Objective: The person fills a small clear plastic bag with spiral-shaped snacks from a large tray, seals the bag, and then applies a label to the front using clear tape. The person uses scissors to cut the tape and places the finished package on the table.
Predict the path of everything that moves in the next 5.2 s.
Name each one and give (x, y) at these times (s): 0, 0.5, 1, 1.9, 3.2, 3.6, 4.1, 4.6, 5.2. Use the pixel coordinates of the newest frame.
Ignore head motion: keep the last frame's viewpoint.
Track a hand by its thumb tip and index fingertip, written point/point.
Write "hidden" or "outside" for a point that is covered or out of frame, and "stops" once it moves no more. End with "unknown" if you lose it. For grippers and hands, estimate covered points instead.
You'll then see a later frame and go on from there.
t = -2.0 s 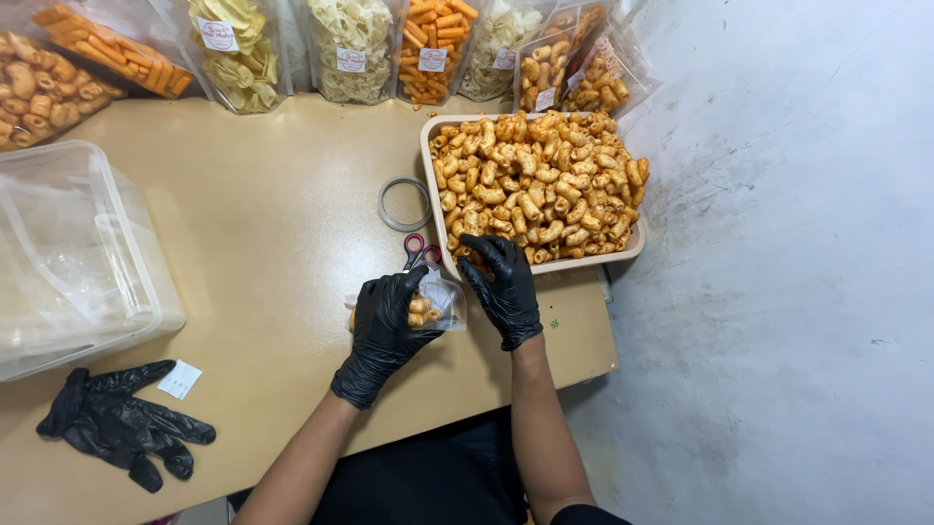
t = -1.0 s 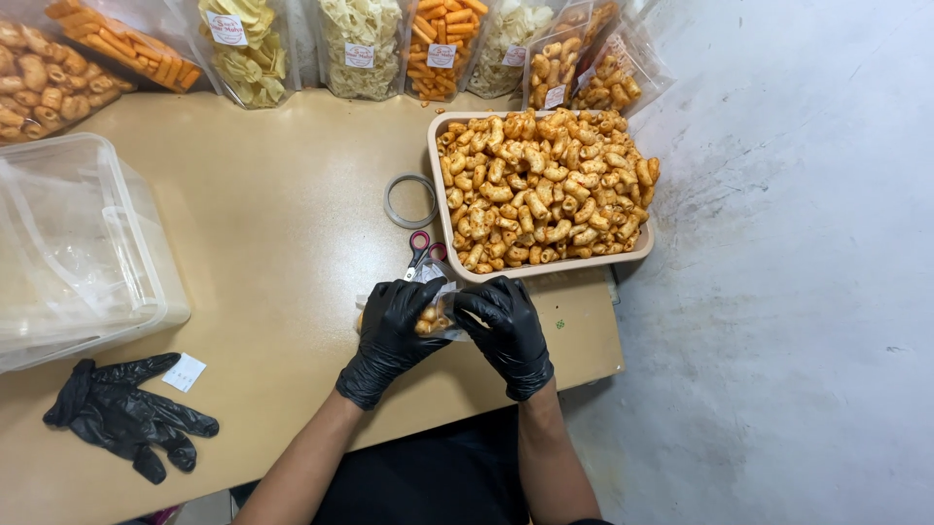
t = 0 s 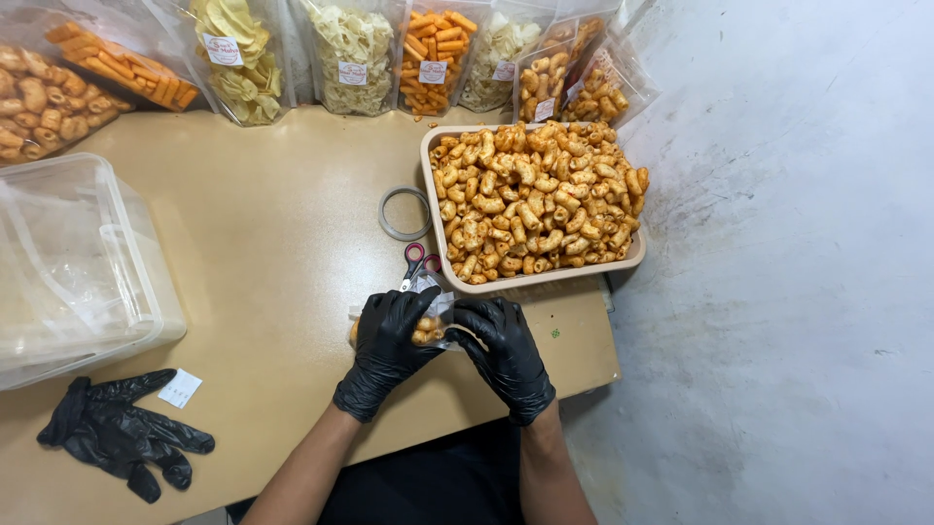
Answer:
small clear zip bag of snacks: (414, 328) (413, 329) (407, 330) (404, 324) (404, 354) (406, 350) (415, 333) stops
left hand: (451, 337)/(442, 286) (447, 336)/(442, 290) (444, 338)/(438, 289) (445, 336)/(433, 277) (432, 377)/(432, 328) (438, 370)/(435, 327) (432, 358)/(425, 312) (428, 368)/(423, 308) (421, 362)/(417, 311)
right hand: (450, 328)/(446, 310) (450, 333)/(448, 315) (446, 328)/(445, 319) (441, 328)/(435, 321) (433, 338)/(439, 327) (434, 339)/(440, 320) (428, 323)/(429, 324) (441, 335)/(452, 325) (453, 327)/(456, 307)

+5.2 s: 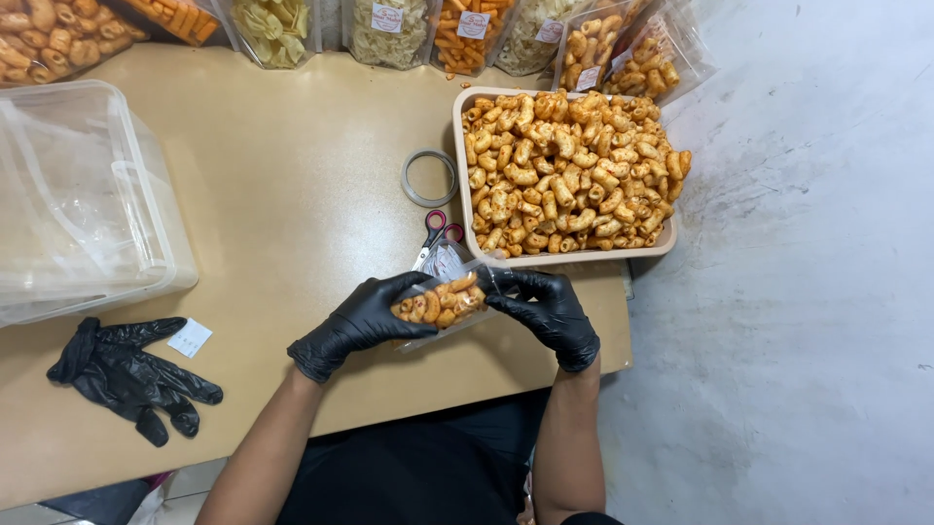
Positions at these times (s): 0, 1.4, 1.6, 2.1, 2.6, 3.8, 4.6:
small clear zip bag of snacks: (441, 303) (430, 280) (434, 273) (426, 286) (420, 317) (435, 319) (441, 312)
left hand: (439, 334)/(437, 281) (462, 302)/(454, 253) (448, 290)/(439, 247) (458, 293)/(449, 277) (438, 286)/(436, 279) (439, 291)/(437, 282) (444, 298)/(440, 285)
right hand: (475, 302)/(480, 282) (450, 285)/(451, 267) (457, 280)/(488, 241) (448, 286)/(459, 279) (445, 285)/(452, 273) (461, 291)/(472, 283) (461, 287)/(467, 282)

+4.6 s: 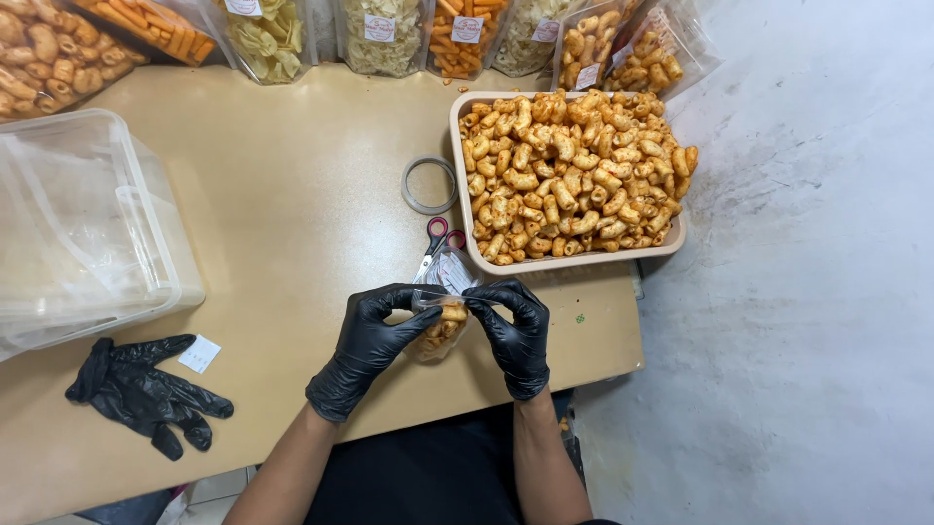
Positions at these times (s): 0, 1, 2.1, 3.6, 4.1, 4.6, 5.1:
small clear zip bag of snacks: (442, 322) (432, 329) (414, 324) (404, 341) (400, 334) (393, 350) (398, 343)
left hand: (445, 308)/(441, 295) (430, 303)/(426, 296) (415, 290)/(410, 282) (414, 295)/(410, 295) (402, 288)/(395, 286) (414, 301)/(407, 296) (396, 296)/(394, 295)
right hand: (462, 297)/(467, 292) (454, 306)/(461, 298) (434, 293)/(439, 287) (422, 299)/(420, 298) (441, 293)/(436, 296) (412, 301)/(414, 306) (432, 301)/(434, 308)

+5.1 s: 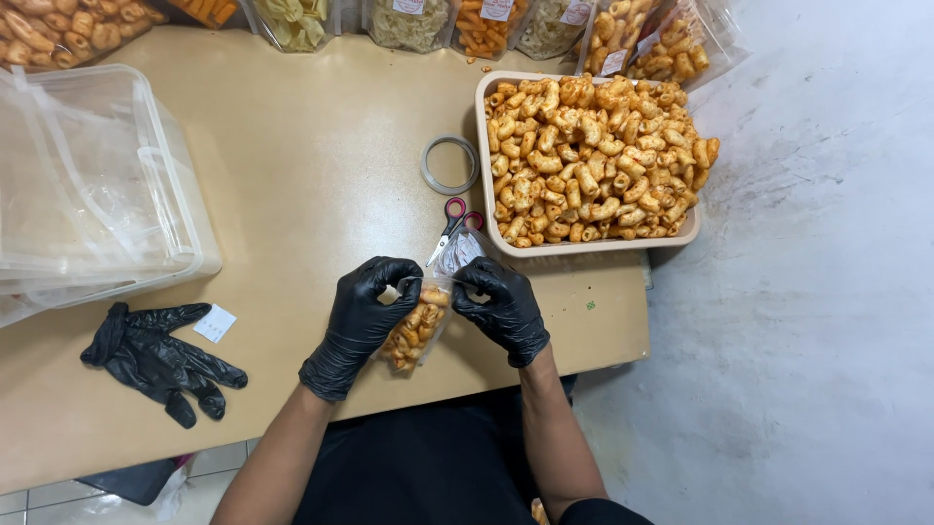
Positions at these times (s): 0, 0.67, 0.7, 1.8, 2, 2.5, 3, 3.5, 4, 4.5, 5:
small clear zip bag of snacks: (417, 321) (413, 317) (413, 316) (429, 288) (404, 270) (377, 261) (407, 309) (400, 275) (378, 248) (388, 252) (367, 229)
small clear tub of labels: (463, 251) (463, 251) (463, 251) (463, 251) (463, 251) (463, 251) (463, 251) (463, 251) (463, 251) (463, 251) (439, 265)
left hand: (417, 274)/(416, 272) (402, 273)/(397, 270) (400, 273)/(395, 269) (444, 300)/(433, 277) (406, 253)/(413, 241) (404, 263)/(383, 230) (414, 282)/(423, 273) (419, 298)/(390, 246) (407, 271)/(358, 222) (403, 287)/(376, 231) (388, 268)/(355, 222)
right hand: (451, 281)/(454, 287) (451, 278)/(452, 284) (453, 278)/(452, 282) (482, 260)/(480, 251) (432, 293)/(431, 264) (404, 313)/(410, 271) (443, 276)/(441, 281) (450, 248)/(448, 236) (441, 247)/(431, 230) (426, 199)/(427, 174) (456, 255)/(449, 245)

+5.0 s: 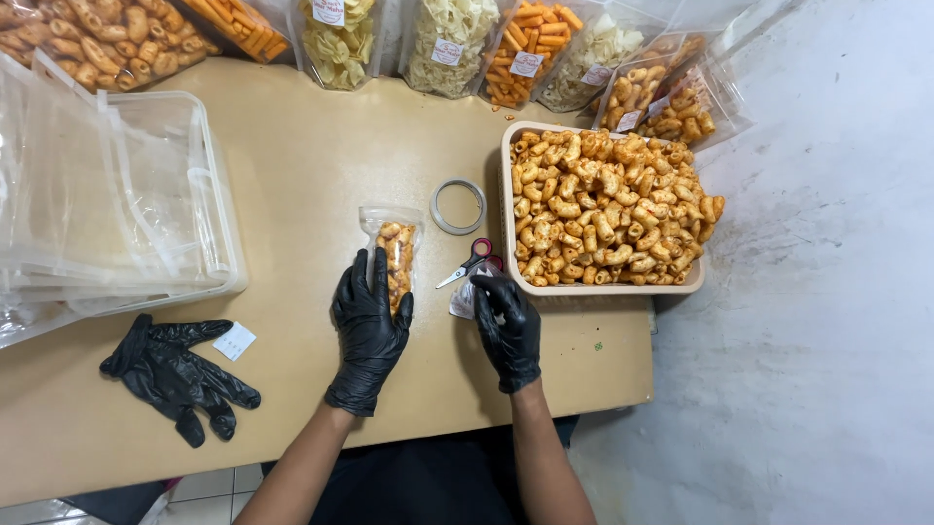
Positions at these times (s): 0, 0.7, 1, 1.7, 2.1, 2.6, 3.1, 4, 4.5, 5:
small clear tub of labels: (470, 298) (465, 311) (424, 302) (462, 323) (458, 317) (458, 317) (458, 317) (458, 317) (458, 314) (493, 299)
white printed paper label: hidden hidden (461, 304) (465, 323) (468, 336) (439, 310) (435, 305) (435, 305) (450, 314) (497, 312)
left hand: (408, 295)/(381, 249) (453, 309)/(440, 274) (418, 294)/(410, 274) (460, 327)/(444, 284) (475, 345)/(474, 306) (439, 310)/(436, 307) (434, 308)/(433, 305) (437, 308)/(435, 301) (450, 314)/(444, 311) (477, 333)/(483, 303)
right hand: (478, 288)/(473, 278) (463, 348)/(459, 338) (467, 310)/(473, 288) (463, 319)/(466, 302) (461, 332)/(472, 319) (467, 332)/(473, 315) (448, 322)/(456, 299) (489, 326)/(498, 300) (457, 322)/(466, 294) (507, 309)/(510, 304)

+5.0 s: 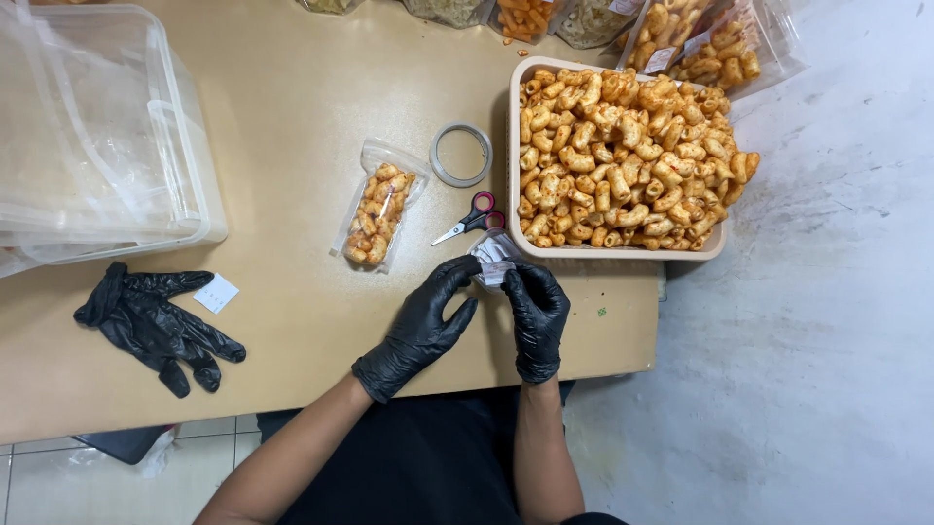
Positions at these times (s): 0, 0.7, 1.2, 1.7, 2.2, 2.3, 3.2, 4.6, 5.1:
small clear zip bag of snacks: (379, 209) (395, 250) (386, 245) (384, 237) stops
roll of clear tape: (461, 155) (461, 155) (461, 155) (456, 166) (413, 232) (448, 253) (473, 288) (459, 323) (461, 287)
white printed paper label: (496, 273) (399, 258) (397, 245) (395, 235) stops
left hand: (474, 295)/(481, 262) (410, 274)/(370, 219) (402, 257)/(397, 223) (394, 250)/(390, 215) (429, 265)/(426, 240) (449, 299)/(447, 275) (464, 312)/(474, 317) (452, 332)/(472, 315) (466, 333)/(481, 294)
right hand: (507, 269)/(510, 265) (415, 254)/(422, 233) (418, 242)/(418, 224) (436, 203)/(443, 178) (425, 277)/(423, 265) (458, 276)/(466, 257) (491, 292)/(508, 269) (487, 311)/(500, 300) (494, 317)/(506, 294)

